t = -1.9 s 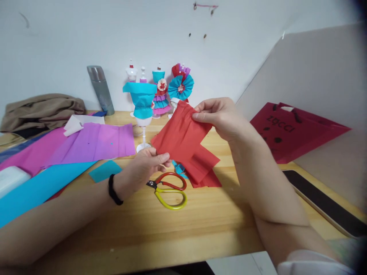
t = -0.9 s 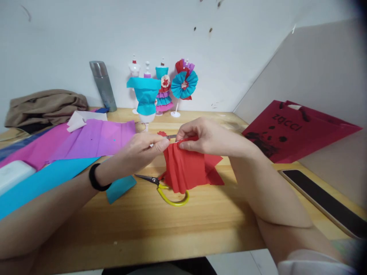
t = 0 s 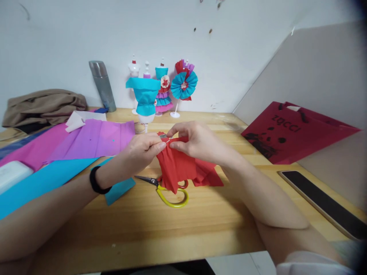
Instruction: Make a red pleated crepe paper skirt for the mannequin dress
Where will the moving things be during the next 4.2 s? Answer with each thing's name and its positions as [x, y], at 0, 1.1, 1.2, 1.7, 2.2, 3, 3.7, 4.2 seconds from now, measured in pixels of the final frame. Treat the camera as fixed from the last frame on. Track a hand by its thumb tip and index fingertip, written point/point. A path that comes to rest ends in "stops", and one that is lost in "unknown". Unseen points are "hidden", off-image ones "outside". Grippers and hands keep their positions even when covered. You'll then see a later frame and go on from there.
pleated red crepe paper skirt: [176, 166] [183, 155] [184, 156] [183, 153] stops
thin white tape ring: [166, 138] [164, 129] [164, 129] [164, 126] [165, 127] [166, 125] stops
left hand: [165, 143]/[153, 156] [163, 136]/[156, 153] [164, 136]/[156, 153] [163, 136]/[160, 152] [166, 139]/[162, 154] [164, 138]/[164, 150] [164, 137]/[166, 148] unknown
right hand: [172, 143]/[167, 140] [172, 135]/[175, 140] [172, 135]/[175, 140] [172, 133]/[175, 137] [171, 136]/[177, 138] [173, 133]/[192, 135] [175, 131]/[189, 134] [173, 133]/[186, 136]

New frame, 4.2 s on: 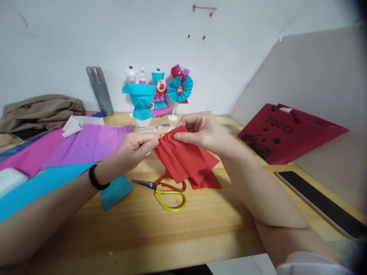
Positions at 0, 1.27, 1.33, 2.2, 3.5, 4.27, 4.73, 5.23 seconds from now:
pleated red crepe paper skirt: [178, 155] [179, 160] [179, 160] [177, 166] [179, 133] [180, 147] [169, 173] [186, 188]
thin white tape ring: [161, 128] [164, 130] [164, 130] [164, 133] hidden hidden [159, 139] [165, 147]
right hand: [169, 137]/[181, 139] [166, 138]/[180, 137] [166, 138]/[180, 137] [170, 130]/[175, 131] [188, 106]/[196, 116] [184, 120]/[201, 129] [164, 146]/[175, 150] [175, 125]/[168, 138]

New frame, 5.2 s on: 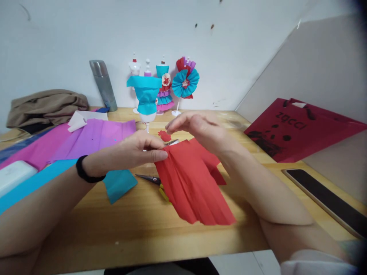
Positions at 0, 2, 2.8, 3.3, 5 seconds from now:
pleated red crepe paper skirt: [192, 183] [177, 162] [172, 143] [170, 140] [171, 157]
thin white tape ring: [171, 142] [165, 134] [154, 117] hidden [163, 131]
left hand: [171, 158]/[155, 164] [172, 149]/[159, 157] [160, 131]/[157, 143] [153, 127]/[149, 141] unknown
right hand: [183, 119]/[173, 133] [169, 141]/[180, 138] [178, 146]/[174, 141] [189, 167]/[183, 161] [168, 138]/[183, 145]

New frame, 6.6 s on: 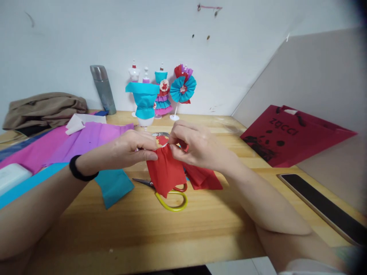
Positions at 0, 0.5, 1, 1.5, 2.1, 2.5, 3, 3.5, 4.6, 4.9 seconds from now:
pleated red crepe paper skirt: [166, 169] [168, 163] [171, 162] [164, 155] [164, 157] [165, 162] [167, 161] [167, 162] [168, 157] [170, 158]
thin white tape ring: [160, 140] [160, 134] [157, 133] [155, 131] [153, 132] [155, 135] [157, 134] [158, 136] [167, 128] [168, 131]
left hand: [161, 156]/[150, 164] [158, 151]/[149, 158] [158, 149]/[148, 156] unknown
right hand: [176, 144]/[175, 150] [171, 141]/[181, 148] [164, 144]/[176, 148] [165, 139]/[172, 143] [167, 140]/[174, 146] [169, 139]/[173, 143] [169, 140]/[176, 144] [166, 141]/[174, 141] [179, 134]/[185, 139] [182, 137]/[186, 143]

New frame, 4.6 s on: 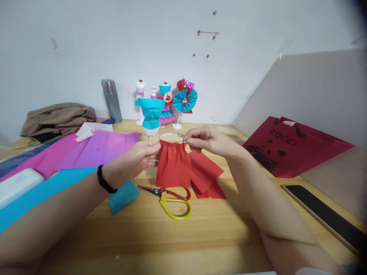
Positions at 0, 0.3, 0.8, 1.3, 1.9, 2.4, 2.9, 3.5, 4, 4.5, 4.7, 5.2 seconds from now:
pleated red crepe paper skirt: [174, 165] [175, 166] [175, 167] [174, 170] [174, 168] [174, 166] [164, 155] [171, 165] [174, 168] [172, 168] [172, 166] [173, 162]
thin white tape ring: [173, 137] [174, 141] [175, 140] [174, 142] [174, 140] [174, 140] [174, 130] [176, 137] [174, 141] stops

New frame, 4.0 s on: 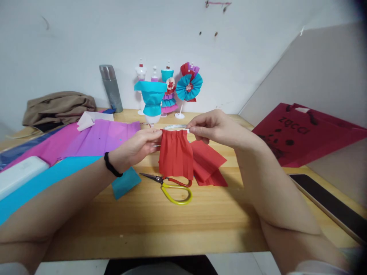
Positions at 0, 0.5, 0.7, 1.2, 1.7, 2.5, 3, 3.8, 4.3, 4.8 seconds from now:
pleated red crepe paper skirt: [175, 155] [173, 155] [174, 154] [174, 150] [174, 148] [175, 171] [167, 190] [156, 178] [155, 177] [157, 174]
thin white tape ring: [175, 128] [178, 127] [178, 126] [178, 128] [181, 127] [173, 136] [179, 149] [166, 143] [166, 145] [167, 138]
flat red crepe paper sheet: [208, 160] [208, 160] [208, 160] [208, 160] [208, 160] [208, 160] [208, 160] [201, 157] [202, 158] [216, 140]
right hand: [184, 132]/[193, 137] [190, 131]/[191, 137] [190, 131]/[191, 137] [190, 130]/[190, 137] [193, 129]/[191, 136] [181, 141]/[178, 146] [197, 153]/[185, 147] [202, 137]/[205, 137] [202, 143]/[206, 141] [213, 109]/[211, 105]

